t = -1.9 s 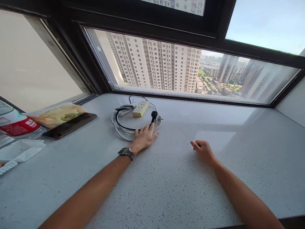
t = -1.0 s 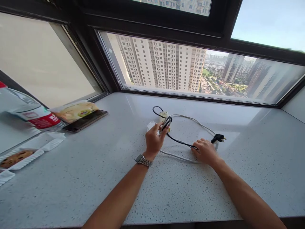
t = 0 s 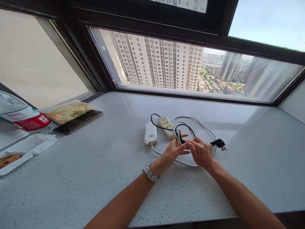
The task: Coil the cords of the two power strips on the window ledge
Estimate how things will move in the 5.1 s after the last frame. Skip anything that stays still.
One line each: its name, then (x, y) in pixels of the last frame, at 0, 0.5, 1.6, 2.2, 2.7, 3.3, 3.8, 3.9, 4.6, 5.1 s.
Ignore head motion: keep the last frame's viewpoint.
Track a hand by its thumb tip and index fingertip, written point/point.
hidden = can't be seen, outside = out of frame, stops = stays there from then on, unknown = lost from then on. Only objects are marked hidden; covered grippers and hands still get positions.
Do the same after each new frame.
yellow power strip with black cord: (167, 127) (165, 128) (185, 146) (179, 138) (180, 138) (178, 137) (186, 136) (186, 137) (188, 137) (194, 137)
white power strip with grey cord: (151, 134) (151, 133) (146, 133) (147, 134) (147, 133) (143, 132) (131, 136) stops
left hand: (188, 142)/(188, 135) (180, 133)/(186, 136) (221, 139)/(202, 135) (178, 145)/(180, 136) (172, 139)/(173, 139) (160, 131)/(156, 137) (153, 132)/(150, 129) (154, 135)/(152, 129) (189, 158)/(189, 149) (188, 162)/(180, 162)
right hand: (189, 144)/(185, 143) (191, 142)/(189, 137) (202, 140)/(195, 142) (216, 133)/(210, 131) (217, 131)/(216, 131) (235, 130)/(232, 129) (255, 133)/(256, 132) (246, 130)/(256, 129) (239, 125)/(238, 129) (248, 129)/(256, 127)

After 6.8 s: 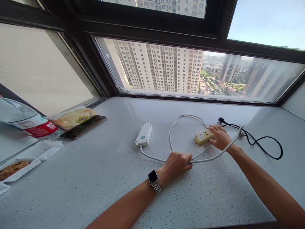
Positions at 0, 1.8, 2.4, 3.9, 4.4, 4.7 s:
yellow power strip with black cord: (204, 136) (260, 135) (202, 140) (198, 142) (197, 142) (201, 144)
white power strip with grey cord: (144, 135) hidden (120, 138) stops
right hand: (211, 138)/(207, 131) (275, 144)/(270, 154) (196, 168)/(203, 176) (185, 156)/(185, 160) (223, 139)/(224, 142) (245, 130)/(247, 132)

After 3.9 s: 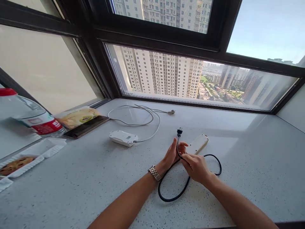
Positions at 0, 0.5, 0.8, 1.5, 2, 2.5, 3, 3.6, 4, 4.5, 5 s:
yellow power strip with black cord: (197, 145) (195, 146) (200, 147) (194, 146) (179, 139) (177, 137) (189, 144) (190, 148) (204, 146) (200, 146) (197, 147)
left hand: (176, 138)/(188, 146) (169, 133)/(169, 137) (168, 129)/(170, 137) (156, 129)/(157, 140) (187, 149)/(191, 149) (194, 149)/(194, 148) (161, 118)/(165, 130) (180, 132)/(178, 148) (170, 124)/(161, 137) (173, 133)/(169, 137) (177, 134)/(179, 130)
right hand: (184, 158)/(184, 162) (221, 143)/(222, 147) (241, 136)/(243, 137) (224, 139)/(226, 144) (202, 149)/(201, 154) (201, 146)/(201, 152) (216, 138)/(217, 143) (213, 138)/(216, 144) (233, 136)/(233, 137) (212, 141)/(212, 142) (195, 170)/(209, 174)

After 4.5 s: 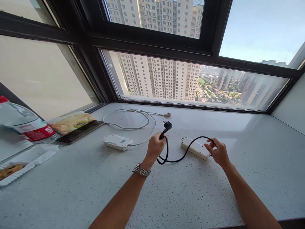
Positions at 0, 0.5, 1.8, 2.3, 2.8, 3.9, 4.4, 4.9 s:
yellow power strip with black cord: (195, 148) (192, 149) (194, 150) (195, 150) (194, 150) (194, 149) (192, 149) (187, 149)
left hand: (169, 135)/(164, 140) (172, 137)/(174, 133) (195, 155)/(197, 162) (184, 145)/(184, 157) unknown
right hand: (208, 143)/(207, 143) (190, 172)/(204, 176) (205, 148)/(206, 149) (208, 147)/(210, 150) (208, 150)/(214, 155) (221, 143)/(220, 145) (217, 145)/(215, 148) (210, 147)/(207, 153)

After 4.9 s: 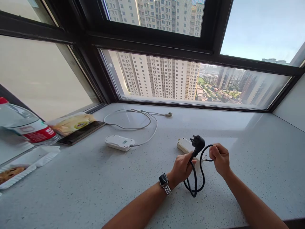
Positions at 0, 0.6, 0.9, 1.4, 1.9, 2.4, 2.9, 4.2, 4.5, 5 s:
yellow power strip with black cord: (190, 149) (189, 150) (187, 151) (186, 159) (186, 160) (185, 162) (184, 162) (275, 133) (261, 144) (263, 145)
left hand: (195, 161)/(198, 155) (198, 164)/(203, 158) (193, 161)/(196, 160) (185, 148)/(187, 148) (186, 147)/(187, 147) (184, 145)/(183, 141) (182, 146)/(183, 142) (184, 149)/(187, 150) (185, 150)/(188, 152) (186, 152)/(189, 153)
right hand: (214, 146)/(210, 152) (205, 148)/(203, 155) (200, 150)/(197, 153) (201, 166)/(194, 157) (193, 157)/(192, 149) (193, 153)/(190, 148) (191, 156)/(188, 162) (270, 137)/(272, 141) (255, 144)/(255, 144) (216, 147)/(217, 151)

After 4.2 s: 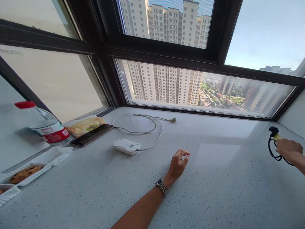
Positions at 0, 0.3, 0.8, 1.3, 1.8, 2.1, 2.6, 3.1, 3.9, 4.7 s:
yellow power strip with black cord: (281, 144) (267, 155) (269, 157) stops
white power strip with grey cord: (126, 146) (126, 146) (126, 146) (126, 148) (185, 150) (182, 148) (180, 147) (179, 143) stops
left hand: (188, 156)/(191, 157) (189, 157)/(192, 160) (190, 159)/(192, 161) (160, 145)/(158, 141) (195, 180)/(183, 180) (186, 164)/(178, 168) (153, 128)/(145, 119) (190, 168)/(202, 159) (170, 138)/(175, 145) (146, 128)/(139, 146)
right hand: (276, 148)/(279, 152) (260, 155)/(260, 155) (219, 155)/(220, 160) (191, 153)/(199, 163) (201, 145)/(202, 144) (198, 152)/(199, 149) (193, 151)/(193, 160) (204, 146)/(199, 149) (184, 174)/(185, 178) (201, 151)/(205, 157)

